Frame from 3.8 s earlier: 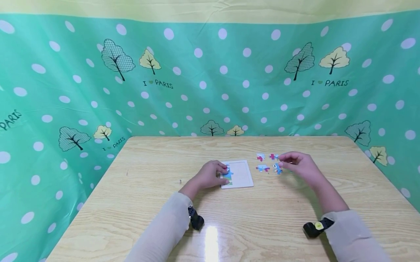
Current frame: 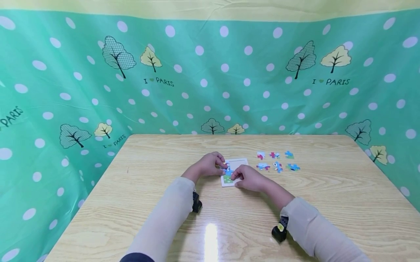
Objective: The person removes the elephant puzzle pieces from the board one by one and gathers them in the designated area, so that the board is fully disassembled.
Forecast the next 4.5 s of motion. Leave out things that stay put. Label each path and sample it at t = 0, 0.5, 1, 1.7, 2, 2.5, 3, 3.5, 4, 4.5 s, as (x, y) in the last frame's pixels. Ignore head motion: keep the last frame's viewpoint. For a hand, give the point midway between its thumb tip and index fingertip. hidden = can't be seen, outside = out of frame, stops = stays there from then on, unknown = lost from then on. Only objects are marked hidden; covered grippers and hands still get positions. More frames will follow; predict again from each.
green puzzle piece: (228, 179) (228, 179) (228, 179) (228, 179) (228, 179) (227, 178) (230, 178) (239, 177) (251, 177) (261, 178)
right hand: (232, 183) (231, 184) (231, 182) (231, 182) (231, 182) (230, 182) (234, 182) (242, 181) (255, 181) (265, 182)

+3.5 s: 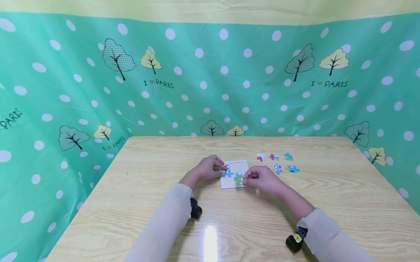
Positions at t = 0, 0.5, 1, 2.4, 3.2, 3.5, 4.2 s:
green puzzle piece: (239, 179) (251, 179) (261, 180) (266, 181) stops
right hand: (242, 183) (254, 183) (264, 184) (269, 183) (265, 178) (263, 175) (250, 172)

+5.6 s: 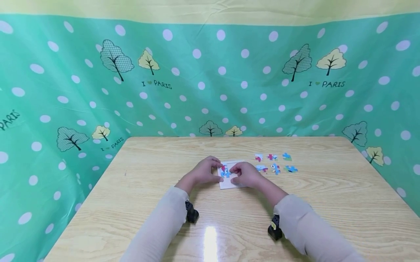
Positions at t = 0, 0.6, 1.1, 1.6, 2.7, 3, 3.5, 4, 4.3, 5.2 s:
blue puzzle piece with elephant eye: (226, 173) (226, 173) (226, 174) (225, 174) (225, 174) (226, 171) (233, 168) (243, 167) (248, 169) (264, 173)
right hand: (229, 178) (228, 178) (228, 177) (227, 177) (228, 175) (229, 173) (236, 170) (245, 169) (252, 171) (267, 174)

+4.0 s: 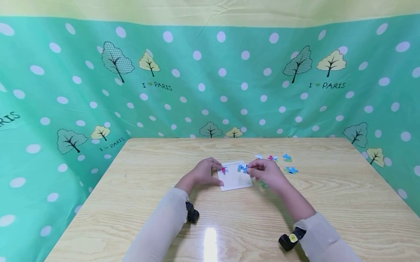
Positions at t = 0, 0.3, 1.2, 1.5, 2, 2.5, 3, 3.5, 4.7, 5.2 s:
blue puzzle piece with elephant eye: (243, 168) (248, 170) (264, 174) (269, 174) (279, 177) (281, 180) (280, 183) stops
right hand: (245, 170) (251, 172) (267, 176) (272, 175) (281, 178) (284, 181) (282, 183) (283, 183) (269, 169) (256, 168)

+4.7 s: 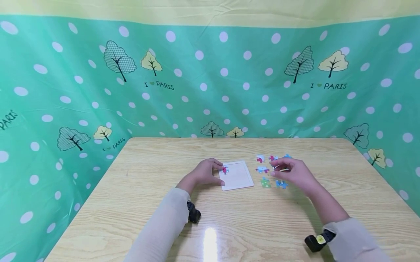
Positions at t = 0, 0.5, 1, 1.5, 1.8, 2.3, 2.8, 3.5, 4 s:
right hand: (270, 169) (257, 168) (247, 166) (237, 165) (233, 165) (227, 169) (228, 172) (227, 172) (230, 169)

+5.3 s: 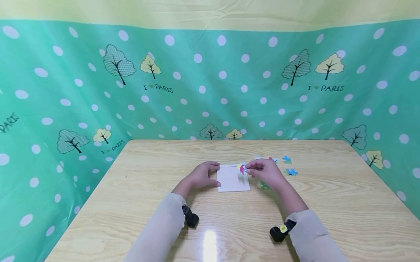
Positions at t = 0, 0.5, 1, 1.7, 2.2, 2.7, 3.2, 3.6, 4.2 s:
pink and yellow puzzle piece: (242, 169) (250, 171) (262, 174) (283, 173) (294, 178) (296, 184) stops
right hand: (245, 170) (253, 174) (265, 176) (287, 176) (298, 181) (301, 188) (301, 189) (301, 189) (298, 182)

